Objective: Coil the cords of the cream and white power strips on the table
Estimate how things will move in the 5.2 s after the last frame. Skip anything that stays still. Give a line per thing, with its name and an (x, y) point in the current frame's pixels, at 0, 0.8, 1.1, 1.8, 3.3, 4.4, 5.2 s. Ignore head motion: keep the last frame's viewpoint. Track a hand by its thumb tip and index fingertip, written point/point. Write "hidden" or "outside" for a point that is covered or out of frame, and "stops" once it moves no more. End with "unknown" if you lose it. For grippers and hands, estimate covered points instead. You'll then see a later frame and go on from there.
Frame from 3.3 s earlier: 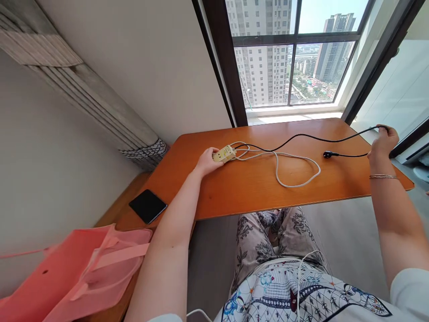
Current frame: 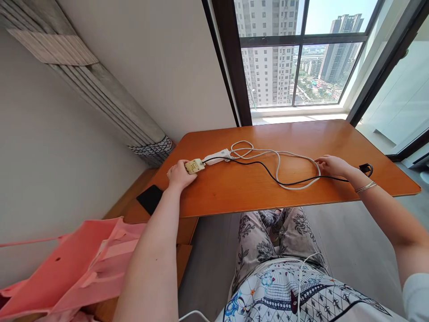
cream power strip with black cord: (194, 166) (260, 190) (265, 197) (261, 176) (257, 205) (270, 187) (261, 204)
left hand: (195, 174)/(190, 165) (252, 166)/(257, 164) (269, 167)/(269, 164) (266, 168)/(276, 167) (245, 132)/(246, 153) (267, 153)/(277, 153) (284, 156)/(280, 179)
right hand: (322, 165)/(314, 163) (266, 167)/(270, 145) (270, 161)/(265, 157) (276, 162)/(267, 161) (278, 172)/(272, 165) (286, 180)/(278, 168) (292, 161)/(284, 158)

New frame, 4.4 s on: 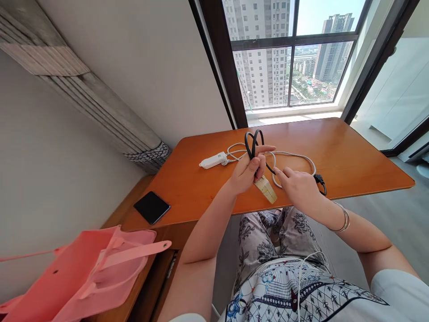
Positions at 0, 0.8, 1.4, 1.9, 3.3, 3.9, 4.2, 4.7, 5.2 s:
cream power strip with black cord: (265, 188) (256, 206) (262, 216) (268, 206) (265, 204) (260, 212) (266, 198) (264, 186) (267, 188)
left hand: (260, 156)/(271, 154) (276, 157)/(275, 180) (267, 160)/(265, 185) (270, 163)/(274, 162) (269, 165)/(266, 173) (264, 163)/(260, 177) (251, 149)/(252, 168) (252, 154)/(253, 166) (259, 166)/(261, 175)
right hand: (282, 180)/(273, 169) (285, 161)/(277, 159) (290, 159)/(270, 165) (277, 151)/(273, 152) (277, 152)/(275, 154) (280, 150)/(276, 154) (283, 155)/(275, 159) (278, 169)/(277, 162) (273, 169)/(273, 159)

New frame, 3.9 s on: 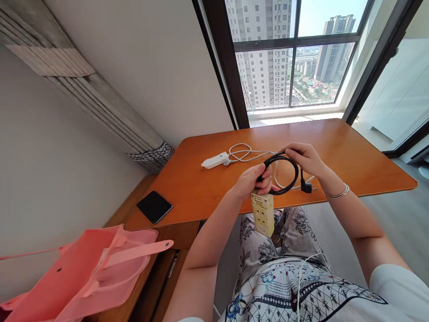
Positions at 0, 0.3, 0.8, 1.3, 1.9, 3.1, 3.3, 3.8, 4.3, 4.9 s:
cream power strip with black cord: (263, 212) (268, 198) (267, 186) (269, 188) (272, 180) (277, 202) (278, 195) (276, 198) (287, 170) (287, 170)
left hand: (266, 162)/(263, 176) (254, 149)/(255, 168) (255, 154)/(255, 166) (262, 165)/(264, 175) (269, 170)/(278, 186) (247, 151)/(255, 169) (241, 150)/(249, 167) (253, 156)/(256, 170) (258, 160)/(262, 169) (260, 159)/(260, 176)
right hand: (283, 150)/(278, 154) (285, 155)/(277, 159) (281, 169)/(279, 162) (275, 168)/(275, 159) (273, 168)/(272, 161) (268, 189)/(263, 181) (277, 190)/(267, 175) (273, 200)/(267, 186) (287, 177)/(282, 171) (292, 164)/(280, 158)

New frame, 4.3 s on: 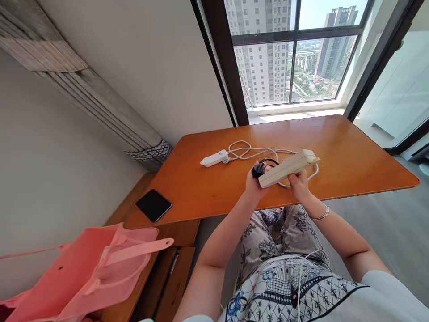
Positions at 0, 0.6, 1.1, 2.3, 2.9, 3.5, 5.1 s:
cream power strip with black cord: (287, 168) (287, 169) (286, 166) (284, 165) (283, 165) (283, 164) (334, 133)
left hand: (257, 158)/(262, 168) (260, 157)/(259, 175) (258, 163)/(268, 166) (274, 174)/(266, 165) (269, 169)/(267, 167) (271, 169)/(268, 166) (270, 173)/(268, 168)
right hand: (287, 175)/(282, 169) (292, 163)/(281, 156) (290, 158)/(285, 156) (288, 158)/(286, 164) (286, 161)/(285, 163) (287, 162)/(286, 166) (332, 128)/(335, 130)

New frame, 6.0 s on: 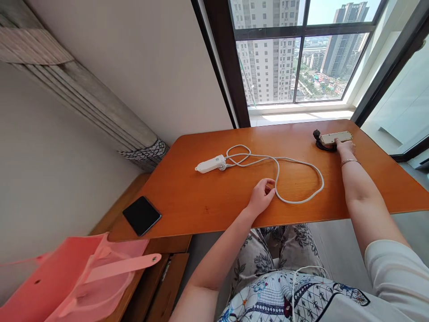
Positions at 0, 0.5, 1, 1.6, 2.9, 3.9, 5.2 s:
white power strip with white cord: (210, 164) (210, 164) (210, 164) (210, 164) (210, 164) (211, 165) (190, 174)
left hand: (273, 190)/(275, 184) (274, 190)/(276, 186) (274, 190)/(277, 188) (274, 191)/(277, 189) (274, 190)/(277, 189) (239, 168)/(239, 154) (213, 172)/(211, 174)

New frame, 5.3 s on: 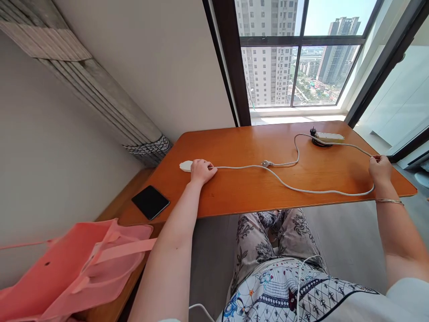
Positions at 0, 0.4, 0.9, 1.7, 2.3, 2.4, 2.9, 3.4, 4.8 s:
left hand: (215, 168)/(214, 170) (247, 160)/(249, 159) (270, 174)/(271, 174) (236, 144)/(236, 144) (265, 175)/(263, 175) (262, 161)/(260, 160) (269, 146)/(268, 140) (278, 169)/(283, 165) (263, 148)/(262, 165)
right hand: (371, 157)/(370, 158) (332, 158)/(333, 152) (287, 171)/(284, 162) (351, 128)/(351, 126) (370, 122)/(368, 123) (364, 123)/(363, 124) (290, 159)/(290, 156) (283, 169)/(280, 165) (291, 152)/(281, 147)

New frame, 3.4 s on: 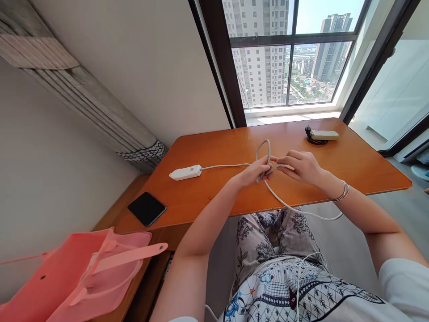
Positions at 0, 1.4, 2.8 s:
left hand: (273, 169)/(279, 164) (257, 148)/(257, 166) (247, 148)/(252, 162)
right hand: (278, 168)/(276, 164) (285, 151)/(275, 147) (277, 175)/(277, 156)

